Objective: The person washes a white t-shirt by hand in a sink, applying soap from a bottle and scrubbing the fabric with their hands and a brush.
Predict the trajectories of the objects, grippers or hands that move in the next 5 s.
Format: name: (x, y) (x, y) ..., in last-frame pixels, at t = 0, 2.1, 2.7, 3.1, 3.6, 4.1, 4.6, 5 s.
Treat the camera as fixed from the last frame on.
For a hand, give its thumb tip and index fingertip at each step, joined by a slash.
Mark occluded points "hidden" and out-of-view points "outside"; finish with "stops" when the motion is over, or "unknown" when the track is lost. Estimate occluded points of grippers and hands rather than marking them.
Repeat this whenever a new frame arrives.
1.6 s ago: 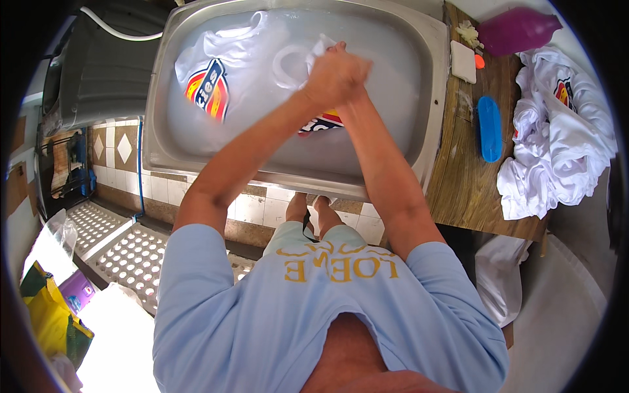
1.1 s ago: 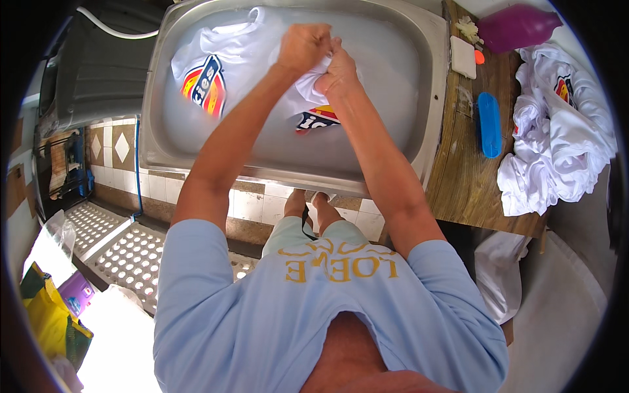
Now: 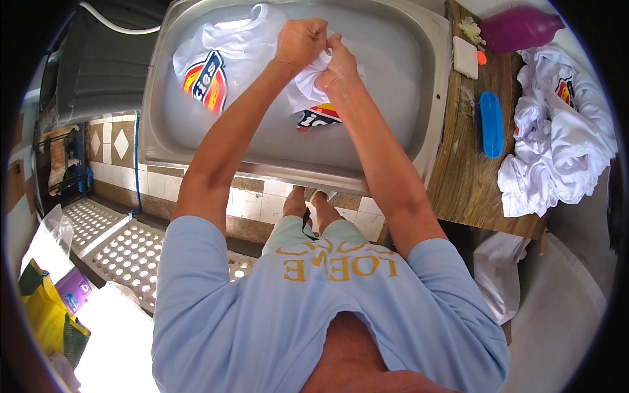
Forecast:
white t-shirt with colorful logo: (313, 94) (326, 85) (323, 89) (323, 92) (330, 88) (323, 89) (325, 88) (321, 93)
left hand: (329, 35)/(328, 36) (332, 38)/(333, 35) (318, 37)/(312, 38) (331, 35)/(329, 34) (375, 81)/(382, 74) (325, 24)/(312, 35) (333, 22)/(314, 40) (346, 40)/(341, 44)
right hand: (344, 34)/(328, 38) (348, 35)/(335, 45) (339, 33)/(325, 45) (337, 32)/(324, 33) (354, 34)/(340, 42) (345, 27)/(330, 40) (351, 30)/(336, 38) (346, 29)/(323, 29)

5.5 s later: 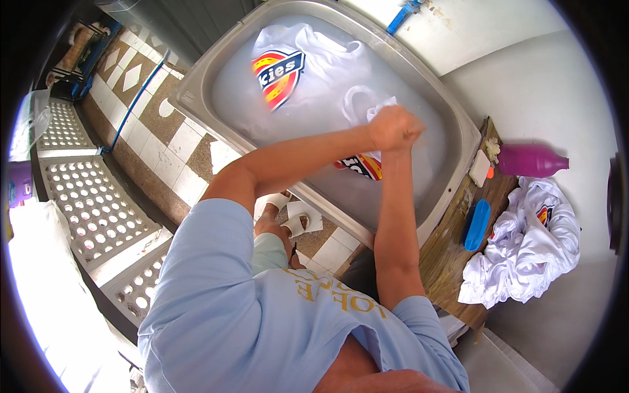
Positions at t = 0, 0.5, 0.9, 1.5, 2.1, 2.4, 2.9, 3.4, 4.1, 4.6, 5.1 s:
white t-shirt with colorful logo: (366, 142) (360, 141) (359, 140) (363, 143) (355, 144) (352, 141) (367, 142) (355, 142) (354, 143) (354, 141) (356, 138)
left hand: (412, 132)/(412, 133) (394, 99)/(387, 101) (389, 101)/(383, 103) (406, 112)/(404, 115) (396, 99)/(385, 105) (386, 95)/(375, 102) (418, 139)/(406, 137) (387, 90)/(370, 96) (403, 107)/(385, 109) (387, 81)/(367, 88) (390, 87)/(367, 93)
right hand: (402, 105)/(392, 97) (397, 104)/(385, 96) (394, 102)/(383, 98) (407, 111)/(393, 111) (401, 104)/(386, 103) (392, 103)/(377, 102) (402, 116)/(391, 121) (386, 99)/(371, 101) (399, 105)/(383, 106) (396, 103)/(385, 106) (404, 105)/(392, 107)

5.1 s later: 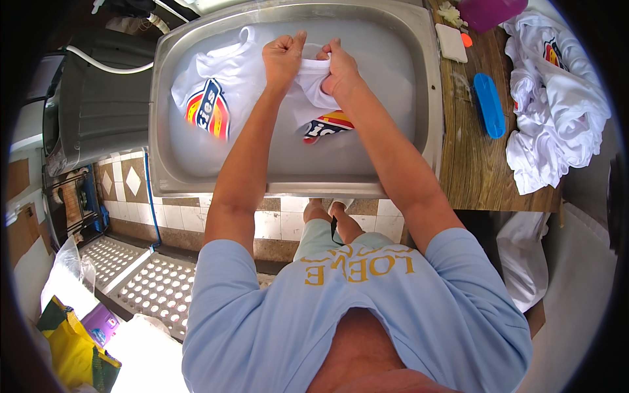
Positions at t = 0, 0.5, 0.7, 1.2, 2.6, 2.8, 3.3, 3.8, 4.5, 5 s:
white t-shirt with colorful logo: (316, 100) (318, 103) (308, 102) (330, 90) (335, 99) (338, 101) (329, 89) (327, 95) (333, 102) (336, 93)
left hand: (305, 35)/(291, 58) (307, 67)/(299, 68) (282, 75)/(281, 66) (349, 36)/(348, 54) (317, 63)/(304, 64) (316, 70)/(310, 61) (300, 39)/(303, 39) (308, 39)/(312, 41) (313, 62)/(317, 57) (325, 54)/(323, 49)
right hand: (337, 38)/(326, 49) (328, 41)/(327, 56) (317, 41)/(322, 55) (350, 50)/(342, 61) (348, 48)/(347, 44) (346, 61)/(349, 56) (343, 50)/(343, 47) (335, 55)/(334, 53) (342, 59)/(342, 52) (351, 50)/(348, 54)

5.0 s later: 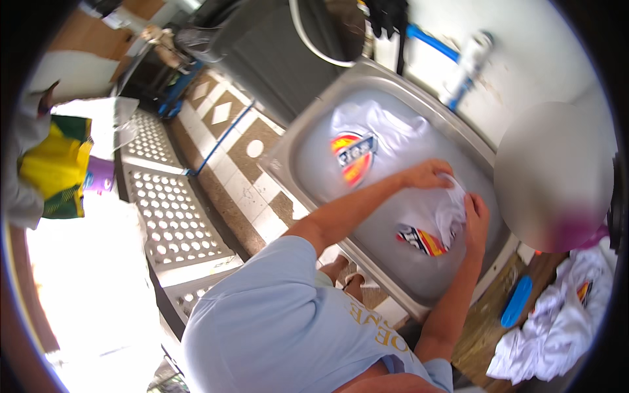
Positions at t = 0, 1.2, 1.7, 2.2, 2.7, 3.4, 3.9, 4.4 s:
white t-shirt with colorful logo: (434, 218) (434, 217) (461, 224) (476, 212) (458, 230) (457, 258) stops
left hand: (450, 187)/(452, 181) (451, 180)/(453, 182) (516, 202)/(514, 203) (517, 235)/(518, 233) (518, 219)/(519, 215) (505, 265)/(506, 265) (502, 266)/(505, 266) (501, 261)/(505, 259)
right hand: (467, 197)/(463, 196) (462, 188)/(461, 185) (495, 213)/(489, 192) (507, 229)/(508, 209) (499, 229)/(500, 207) (488, 295)/(491, 293) (488, 284)/(487, 293) (489, 281)/(488, 288)

